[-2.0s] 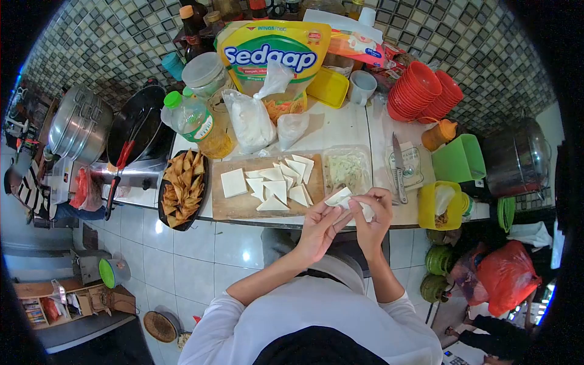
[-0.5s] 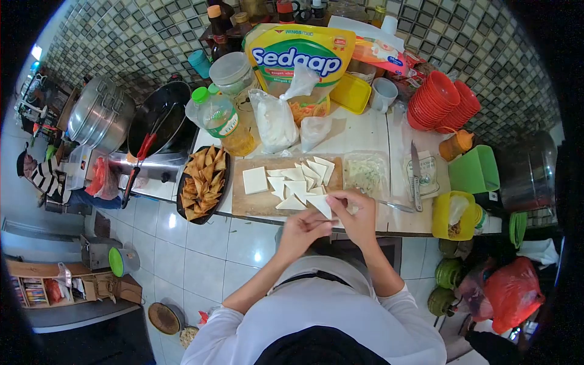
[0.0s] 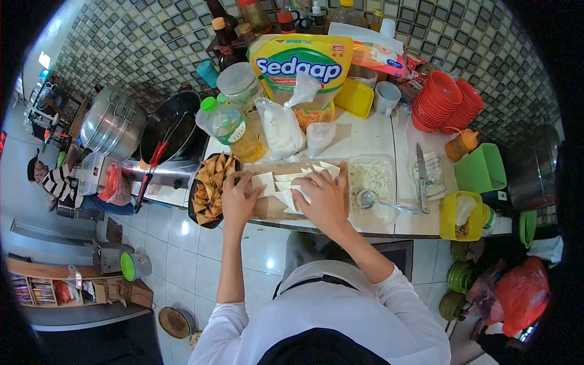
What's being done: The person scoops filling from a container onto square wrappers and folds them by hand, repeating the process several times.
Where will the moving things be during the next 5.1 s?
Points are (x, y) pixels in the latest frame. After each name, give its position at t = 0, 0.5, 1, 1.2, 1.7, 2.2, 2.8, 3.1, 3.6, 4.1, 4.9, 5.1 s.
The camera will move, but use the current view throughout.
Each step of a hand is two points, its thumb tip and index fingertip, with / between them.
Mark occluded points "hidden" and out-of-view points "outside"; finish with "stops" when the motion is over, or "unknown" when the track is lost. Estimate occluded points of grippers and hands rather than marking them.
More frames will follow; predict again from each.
metal spoon: (385, 203) (385, 203) (377, 196) (388, 193) (380, 194) (376, 205) (372, 211) (384, 204) (409, 202) (389, 214) (395, 217) (404, 195)
white square wrapper: (263, 184) (263, 184) (265, 184) (245, 172) (355, 246) (357, 250) (361, 254) (362, 256) (363, 205) (367, 205) (367, 201) (354, 194)
left hand: (261, 187)/(250, 172) (262, 187)/(253, 176) (258, 186)/(253, 178) (240, 181)/(239, 179) (348, 253)/(357, 248) (355, 256)/(357, 252) (352, 258)/(359, 252) (354, 257)/(362, 251) (358, 213)/(365, 202) (360, 215)/(366, 202) (362, 213)/(365, 206) (348, 206)/(351, 196)
right hand: (298, 191)/(298, 185) (408, 212)/(418, 203) (388, 200)/(385, 197) (410, 202)/(403, 198) (389, 218)/(386, 209) (385, 230)/(382, 222) (388, 223)/(385, 219) (414, 207)/(404, 208) (451, 204)/(440, 202) (426, 245)/(415, 236) (424, 256)/(417, 241) (424, 213)/(420, 212)

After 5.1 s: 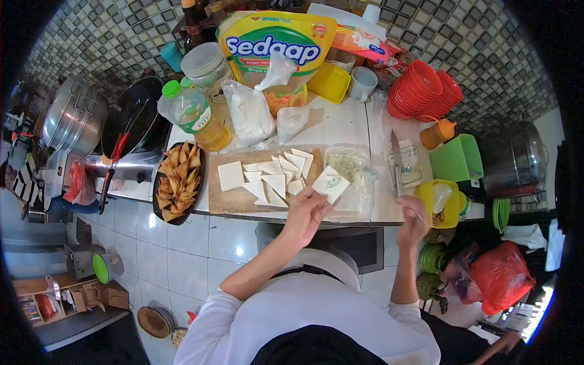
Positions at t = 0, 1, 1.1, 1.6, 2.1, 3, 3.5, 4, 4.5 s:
metal spoon: (387, 186) (349, 192) stops
white square wrapper: (330, 184) (327, 190) (330, 192) (328, 191) (321, 193) (264, 200) (234, 206) (219, 209) (254, 174)
left hand: (325, 196)/(328, 186) (303, 193)/(319, 184) (304, 194)/(323, 185) (317, 206)/(328, 190) (323, 202)/(327, 199) (262, 207)/(265, 205) (227, 207)/(231, 206) (205, 199)/(213, 203) (223, 176)/(215, 162)
right hand: (406, 204)/(401, 202) (389, 191)/(402, 181) (373, 200)/(383, 187) (338, 205)/(340, 199) (332, 197)/(338, 192) (266, 201)/(269, 202) (225, 205)/(230, 206) (210, 210)/(217, 209) (252, 175)/(257, 173)

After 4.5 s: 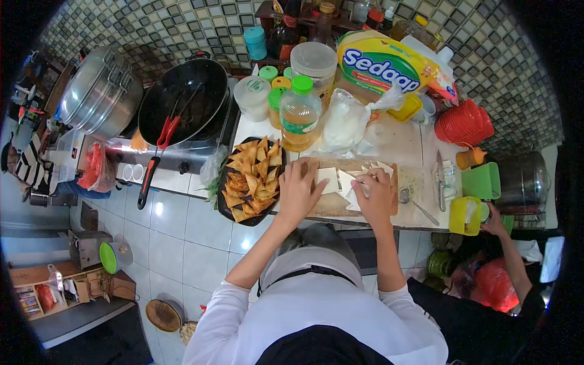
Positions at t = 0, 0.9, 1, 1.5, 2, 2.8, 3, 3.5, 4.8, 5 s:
metal spoon: (417, 205) (417, 204) (422, 198) (422, 191) (419, 195) (422, 200) (421, 202) (435, 207) (452, 216) (457, 215)
white square wrapper: (347, 182) (369, 194) stops
white square wrapper: (327, 180) (339, 217) (359, 236) hidden hidden hidden hidden hidden (416, 198) (414, 197)
left hand: (324, 182)/(316, 166) (338, 204)/(344, 200) (364, 229)/(368, 229) (385, 253)/(382, 249) (387, 247)/(385, 242) (389, 243)/(386, 240) (387, 243)/(386, 240) (394, 246)/(395, 242) (416, 210)/(420, 193) (415, 209)/(420, 192)
right hand: (355, 184)/(359, 182) (429, 217)/(435, 212) (437, 202)/(438, 202) (431, 200)/(428, 197) (430, 202)/(424, 201) (432, 206)/(426, 205) (434, 205)/(425, 207) (459, 206)/(450, 206) (446, 249)/(451, 230) (448, 250)/(452, 231)

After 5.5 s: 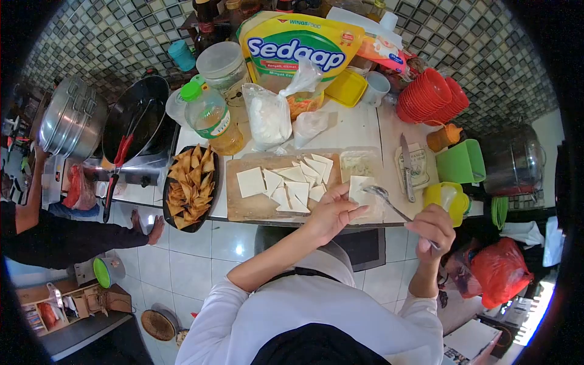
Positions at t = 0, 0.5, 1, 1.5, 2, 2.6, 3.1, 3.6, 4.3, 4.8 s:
metal spoon: (399, 213) (410, 210) (405, 206) (397, 217) (411, 186) (366, 198) stops
white square wrapper: (362, 190) (363, 188) (360, 183) (359, 182) (351, 185) (350, 198) (347, 204) (346, 201) (333, 198) (332, 191)
left hand: (356, 205)/(364, 183) (357, 202)/(365, 180) (356, 199)/(362, 176) (355, 199)/(362, 175) (342, 193)/(352, 176) (331, 187)/(352, 186) (341, 200)/(349, 180) (344, 207)/(339, 170) (328, 185)/(331, 187) (334, 203)/(340, 200)
right hand: (411, 255)/(410, 226) (441, 257)/(429, 231) (429, 257)/(423, 228) (416, 263)/(410, 234) (444, 200)/(433, 195) (370, 214)/(367, 206) (356, 202)/(358, 196) (352, 201)/(357, 197) (344, 199)/(356, 192) (343, 199)/(355, 195)

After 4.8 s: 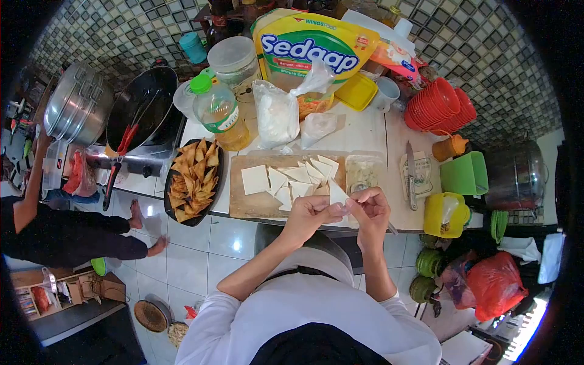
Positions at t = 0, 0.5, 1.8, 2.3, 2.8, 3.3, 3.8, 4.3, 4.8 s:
metal spoon: (370, 203) (370, 203) (379, 192) (388, 186) (373, 197) (375, 198) (381, 199) (370, 208) (381, 207)
white square wrapper: (337, 193) (335, 190) (304, 181) stops
white square wrapper: (255, 179) (255, 179) (256, 179) (222, 167) hidden hidden hidden hidden hidden
left hand: (338, 206)/(345, 203) (325, 215)/(330, 200) (244, 180)/(245, 174) (210, 176)/(207, 171) (338, 259)/(345, 257) (337, 256)/(334, 252) (339, 256)/(335, 253) (336, 257)/(330, 255) (337, 257)/(336, 253)
right hand: (347, 203)/(359, 200) (346, 191)/(355, 189) (396, 197)/(401, 190) (401, 195)/(397, 190) (381, 223)/(373, 212) (383, 220)/(377, 209) (387, 221)/(385, 211) (385, 229)/(375, 220) (390, 219)/(384, 218)

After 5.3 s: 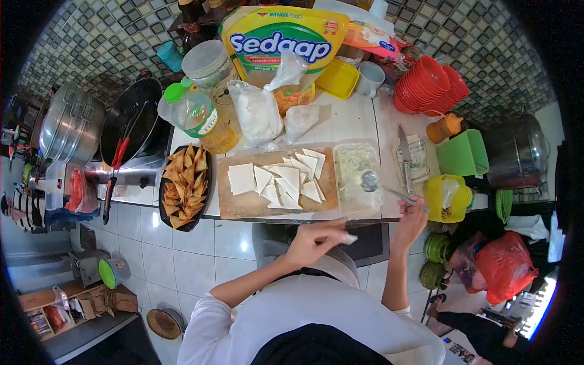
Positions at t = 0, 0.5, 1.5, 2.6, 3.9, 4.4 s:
metal spoon: (391, 191) (401, 193) (395, 209) hidden (377, 211) (377, 211)
white square wrapper: (348, 238) (356, 182) (352, 181) (345, 184) (327, 191) (320, 203)
left hand: (342, 246)/(344, 244) (350, 195)/(356, 186) (345, 193)/(351, 185) (326, 201)/(342, 179) (329, 196)/(329, 201) (308, 187)/(317, 191)
right hand: (422, 199)/(411, 198) (436, 203)/(422, 196) (416, 249)/(410, 231) (360, 208)/(361, 198) (338, 193)/(344, 194) (328, 204)/(343, 188)

